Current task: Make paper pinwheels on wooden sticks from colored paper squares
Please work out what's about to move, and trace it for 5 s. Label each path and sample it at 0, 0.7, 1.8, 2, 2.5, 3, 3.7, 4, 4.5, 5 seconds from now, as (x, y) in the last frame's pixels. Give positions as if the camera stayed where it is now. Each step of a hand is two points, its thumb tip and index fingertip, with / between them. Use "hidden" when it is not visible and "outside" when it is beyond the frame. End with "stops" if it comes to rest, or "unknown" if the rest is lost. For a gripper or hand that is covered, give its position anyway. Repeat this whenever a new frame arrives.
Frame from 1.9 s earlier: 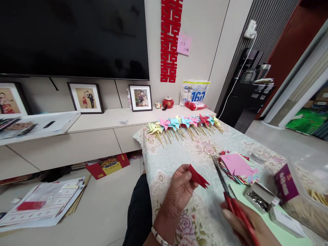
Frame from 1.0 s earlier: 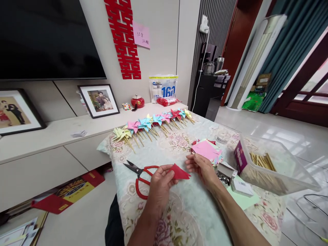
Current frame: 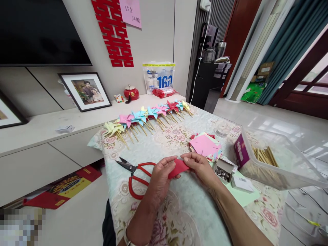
red paper square: (178, 168) (180, 166) (176, 163) (174, 161) (179, 165) (177, 167) (177, 169) (180, 171) (184, 167) (184, 163)
left hand: (179, 161)/(177, 158) (177, 160)/(176, 157) (178, 161)/(175, 161) (177, 161)/(174, 160) (176, 162)/(173, 160) (175, 160)/(171, 156) (177, 162)/(173, 159) (180, 163)/(175, 161) (194, 178)/(189, 161) (183, 168)/(179, 155)
right hand: (183, 159)/(181, 158) (183, 160)/(182, 158) (183, 160)/(183, 163) (186, 155)/(185, 162) (185, 158)/(183, 158) (186, 160)/(184, 156) (183, 165)/(182, 160) (181, 169)/(180, 161) (185, 163)/(183, 158) (185, 162)/(185, 156)

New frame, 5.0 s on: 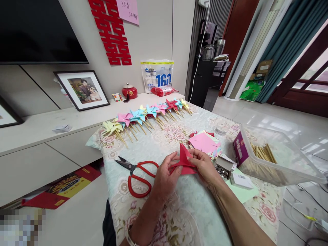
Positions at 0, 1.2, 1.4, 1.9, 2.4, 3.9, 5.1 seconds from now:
red paper square: (184, 161) (184, 162) (180, 166) (183, 166) (180, 169) (174, 163) (167, 154)
left hand: (183, 166)/(178, 153) (183, 165)/(179, 159) (180, 163)/(176, 157) (185, 169)/(182, 158) (181, 164)/(180, 159) (174, 159)/(173, 156) (170, 154)/(167, 153)
right hand: (185, 160)/(185, 154) (184, 162)/(185, 158) (182, 165)/(182, 162) (187, 156)/(189, 145) (184, 160)/(183, 149) (188, 154)/(189, 144) (174, 170)/(166, 170)

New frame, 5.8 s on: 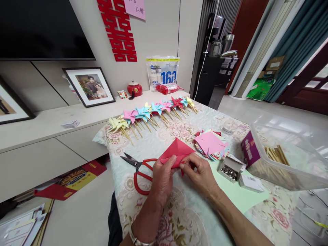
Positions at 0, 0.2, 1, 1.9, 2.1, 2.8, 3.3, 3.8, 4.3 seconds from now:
red paper square: (177, 152) (178, 153) (180, 155) (184, 164) (185, 167) (186, 163) (184, 162) (179, 162) (173, 158)
small metal thumbtack: hidden hidden hidden hidden hidden hidden hidden (191, 145) (179, 165)
left hand: (179, 155)/(178, 154) (180, 156)/(179, 155) (184, 158)/(182, 157) (185, 161)/(179, 157) (185, 163)/(180, 158) (184, 158)/(180, 156) (188, 162)/(186, 157) (180, 159)/(180, 155) (174, 156)/(172, 155)
right hand: (181, 163)/(182, 168) (181, 164)/(184, 169) (183, 163)/(186, 169) (193, 153)/(193, 144) (187, 162)/(189, 147) (187, 161)/(189, 148) (184, 163)/(185, 149) (187, 159)/(190, 147) (184, 165)/(177, 166)

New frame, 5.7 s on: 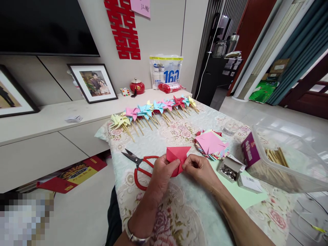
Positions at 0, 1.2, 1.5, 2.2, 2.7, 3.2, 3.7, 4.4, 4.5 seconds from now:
red paper square: (177, 158) (183, 164) (187, 169) (189, 172) (190, 163) (184, 161) (181, 160) (175, 158) (175, 158)
left hand: (183, 160)/(180, 160) (185, 164)/(185, 163) (188, 169)/(189, 169) (187, 174)/(189, 167) (180, 155)/(184, 157) (189, 160)/(187, 161) (183, 160)/(182, 158) (177, 156)/(176, 155) (178, 157)/(176, 155)
right hand: (185, 166)/(186, 170) (200, 151)/(199, 142) (189, 168)/(185, 151) (192, 175)/(181, 154) (191, 162)/(189, 142) (185, 160)/(187, 143) (188, 157)/(187, 145) (187, 163)/(181, 161) (186, 165)/(179, 164)

